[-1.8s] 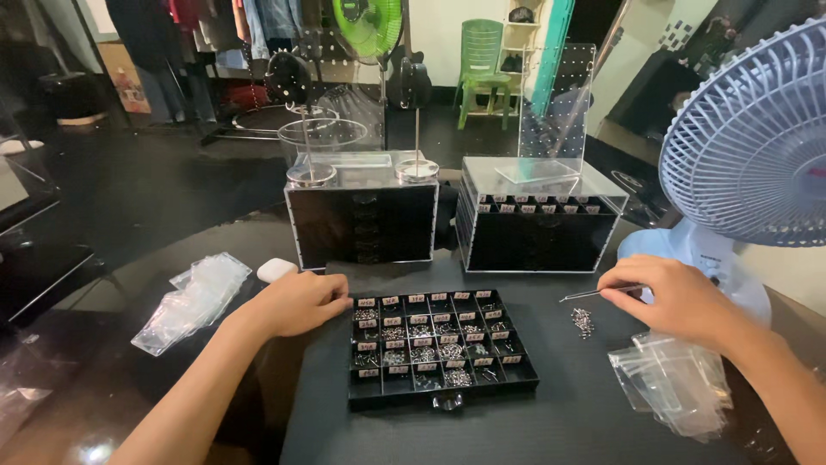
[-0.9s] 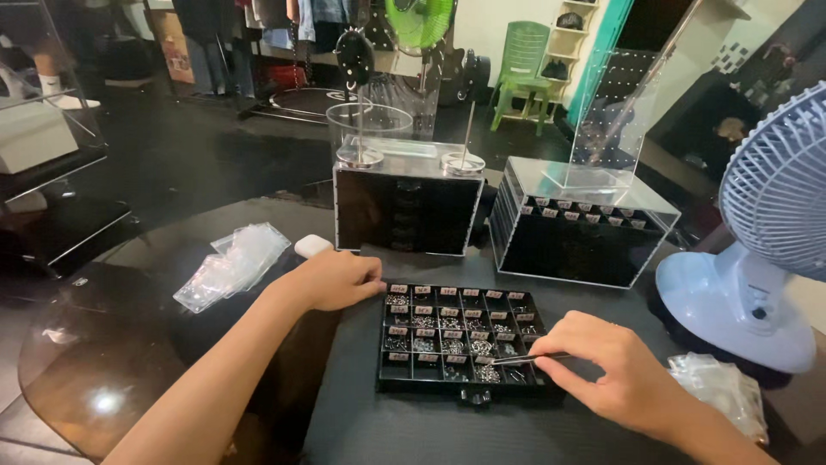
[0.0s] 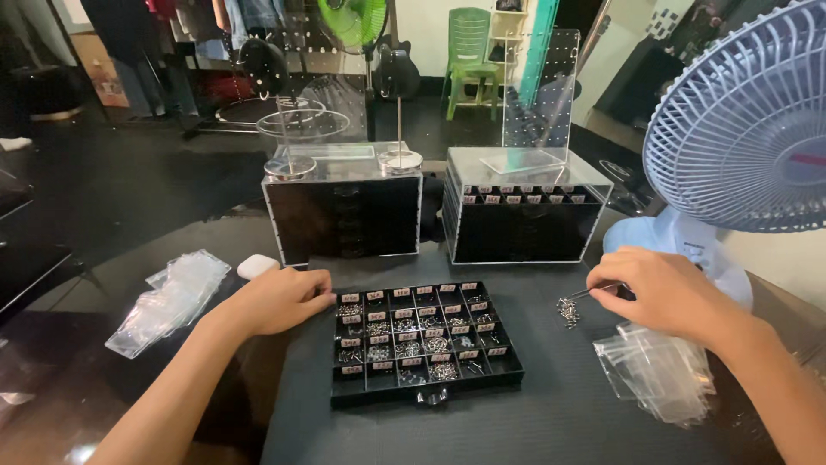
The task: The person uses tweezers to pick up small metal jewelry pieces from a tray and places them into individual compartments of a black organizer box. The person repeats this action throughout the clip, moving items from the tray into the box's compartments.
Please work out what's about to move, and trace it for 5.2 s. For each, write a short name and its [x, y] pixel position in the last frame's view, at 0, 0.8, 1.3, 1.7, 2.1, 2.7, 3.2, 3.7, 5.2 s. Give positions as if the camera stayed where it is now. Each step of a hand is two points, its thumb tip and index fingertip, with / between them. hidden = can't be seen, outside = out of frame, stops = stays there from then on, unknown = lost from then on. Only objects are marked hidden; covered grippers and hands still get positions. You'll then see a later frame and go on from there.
metal tweezers: [595, 289] [594, 287] [595, 290] [568, 291] [486, 352] [597, 283] [594, 291] [602, 288] [605, 288]
right hand: [600, 293]/[598, 301] [598, 291]/[598, 301] [596, 295]/[598, 306] [574, 294]/[569, 303] [495, 356]/[488, 356] [597, 287]/[598, 298] [598, 293]/[602, 309] [607, 291]/[609, 302] [606, 288]/[609, 302]

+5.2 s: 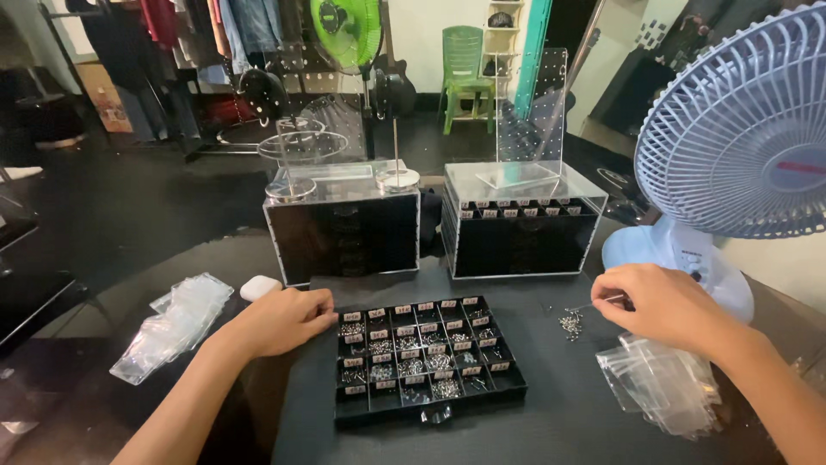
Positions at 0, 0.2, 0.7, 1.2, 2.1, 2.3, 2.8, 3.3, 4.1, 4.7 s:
metal tweezers: [604, 302] [598, 303] [590, 310] [584, 307] [539, 301] [581, 293] [586, 306] [528, 333] [578, 300] [579, 306]
right hand: [605, 303]/[609, 317] [601, 303]/[603, 317] [592, 312]/[596, 324] [591, 306]/[595, 318] [550, 309]/[542, 305] [593, 297]/[588, 304] [591, 306]/[596, 319] [537, 335]/[532, 342] [585, 305]/[582, 307] [586, 306]/[583, 311]

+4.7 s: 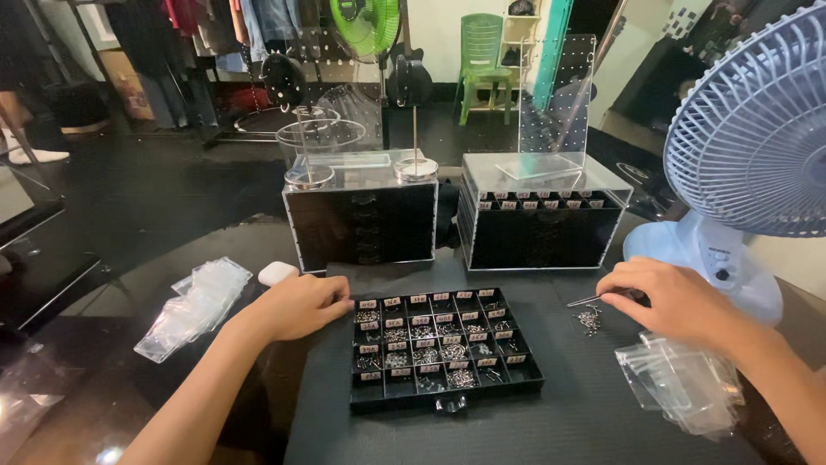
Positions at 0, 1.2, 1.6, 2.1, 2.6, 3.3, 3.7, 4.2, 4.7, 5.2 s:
metal tweezers: [599, 298] [591, 301] [607, 303] [602, 299] [595, 294] [522, 330] [609, 307] [606, 305] [599, 299] [509, 351]
right hand: [607, 299]/[603, 303] [604, 303]/[599, 303] [616, 305]/[615, 314] [610, 301]/[608, 309] [605, 294]/[600, 303] [532, 335]/[523, 328] [618, 310]/[614, 316] [614, 308]/[611, 312] [606, 300]/[603, 307] [521, 354]/[513, 354]

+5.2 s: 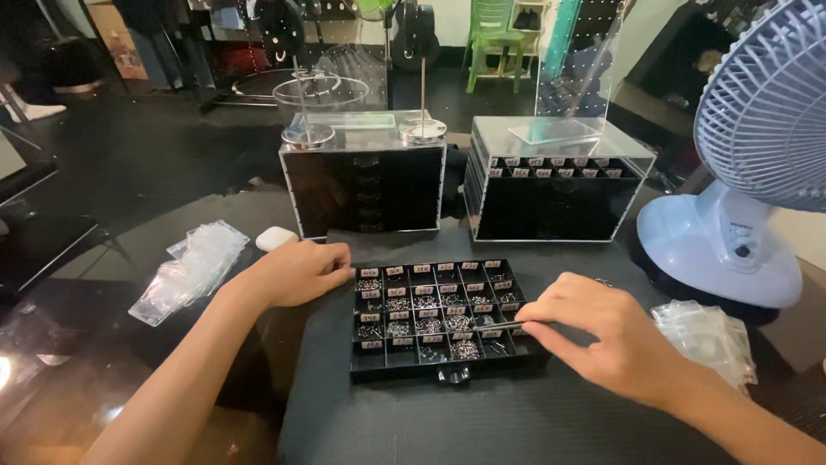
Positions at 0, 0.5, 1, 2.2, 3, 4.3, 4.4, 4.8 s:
metal tweezers: [516, 324] [610, 257] [633, 269] [516, 327] [629, 270] [605, 267] [574, 284] [511, 337]
right hand: [530, 327]/[521, 327] [624, 264]/[613, 262] [645, 269]/[642, 278] [529, 332]/[520, 330] [639, 272]/[635, 281] [615, 273]/[606, 272] [589, 290]/[575, 287] [523, 341]/[512, 340]

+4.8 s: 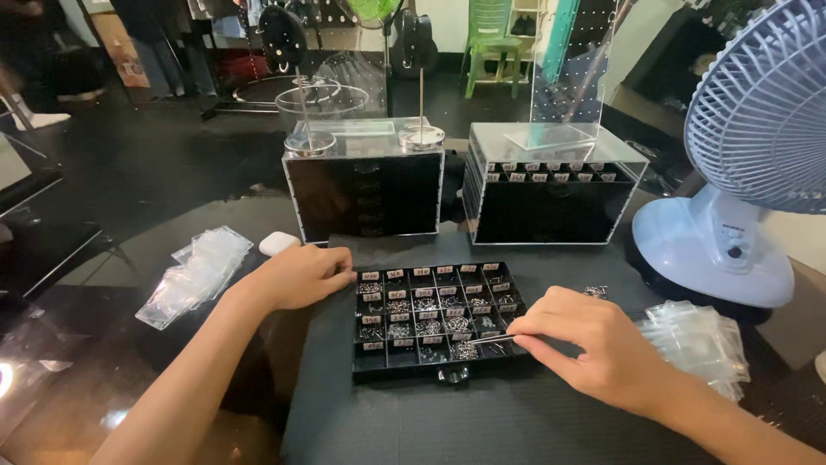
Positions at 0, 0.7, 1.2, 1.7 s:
metal tweezers: [508, 336] [603, 284] [616, 287] [591, 289]
right hand: [520, 340]/[510, 339] [615, 290]/[609, 292] [628, 291]/[618, 295] [603, 293]/[595, 299]

